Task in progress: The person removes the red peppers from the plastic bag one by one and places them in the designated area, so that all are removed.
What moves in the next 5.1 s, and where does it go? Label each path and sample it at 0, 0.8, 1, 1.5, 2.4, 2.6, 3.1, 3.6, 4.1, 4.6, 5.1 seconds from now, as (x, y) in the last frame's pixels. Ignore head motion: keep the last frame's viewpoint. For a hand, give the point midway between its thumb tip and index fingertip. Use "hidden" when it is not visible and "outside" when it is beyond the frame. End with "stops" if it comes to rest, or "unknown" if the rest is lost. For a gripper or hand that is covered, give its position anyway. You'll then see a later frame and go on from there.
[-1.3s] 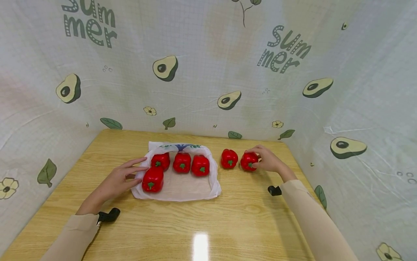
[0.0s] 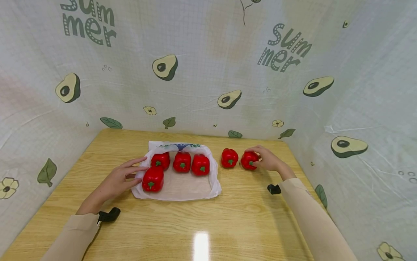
right hand: (252, 158) (253, 158) (254, 158) (255, 158) (243, 154) (239, 155) (223, 157) (206, 163) (189, 169) (179, 173) (168, 177)

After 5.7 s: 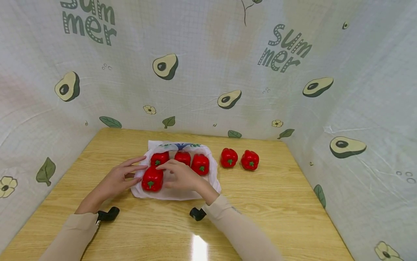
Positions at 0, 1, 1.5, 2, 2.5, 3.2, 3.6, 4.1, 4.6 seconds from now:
red bell pepper: (152, 179) (152, 180) (153, 180) (155, 180) (161, 179) (181, 176) (201, 171) (220, 168) (235, 173)
right hand: (159, 179) (152, 180) (153, 179) (153, 180) (161, 178) (181, 175) (202, 171) (222, 169) (238, 174)

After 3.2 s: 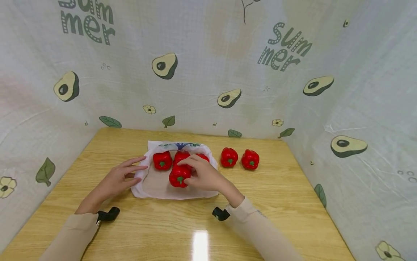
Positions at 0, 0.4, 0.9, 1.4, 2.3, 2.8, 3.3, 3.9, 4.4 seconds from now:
red bell pepper: (180, 175) (200, 171) (219, 168) (234, 172) (264, 176) (272, 172) (275, 169) (274, 165) (271, 163)
right hand: (181, 175) (201, 170) (221, 169) (238, 174) (268, 177) (276, 172) (280, 168) (278, 163) (275, 161)

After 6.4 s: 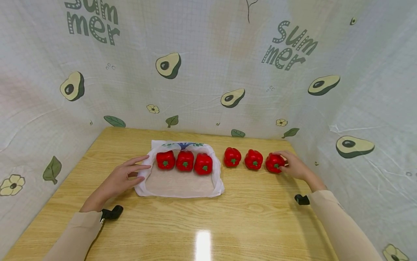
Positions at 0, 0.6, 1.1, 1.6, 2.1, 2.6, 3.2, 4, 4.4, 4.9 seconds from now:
right hand: (280, 162) (283, 161) (279, 157) (263, 154) (243, 155) (224, 158) (211, 162) (204, 161) stops

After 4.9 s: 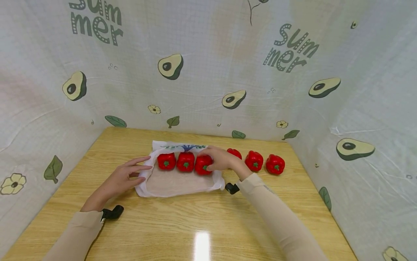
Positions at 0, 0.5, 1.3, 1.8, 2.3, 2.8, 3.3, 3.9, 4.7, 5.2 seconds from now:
red bell pepper: (204, 165) (203, 165) (203, 165) (203, 166) (204, 167) (206, 167) (215, 169) (227, 173) (238, 176) (239, 180)
right hand: (202, 164) (202, 165) (203, 165) (203, 166) (204, 167) (206, 168) (216, 171) (228, 174) (240, 177) (241, 180)

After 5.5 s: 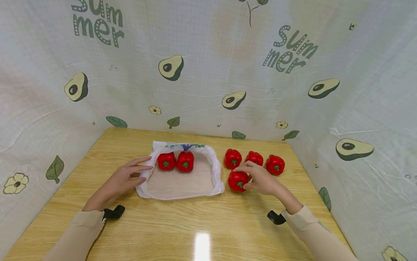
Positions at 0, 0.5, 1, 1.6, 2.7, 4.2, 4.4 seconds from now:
right hand: (241, 181) (240, 182) (240, 183) (240, 182) (241, 182) (229, 172) (225, 169)

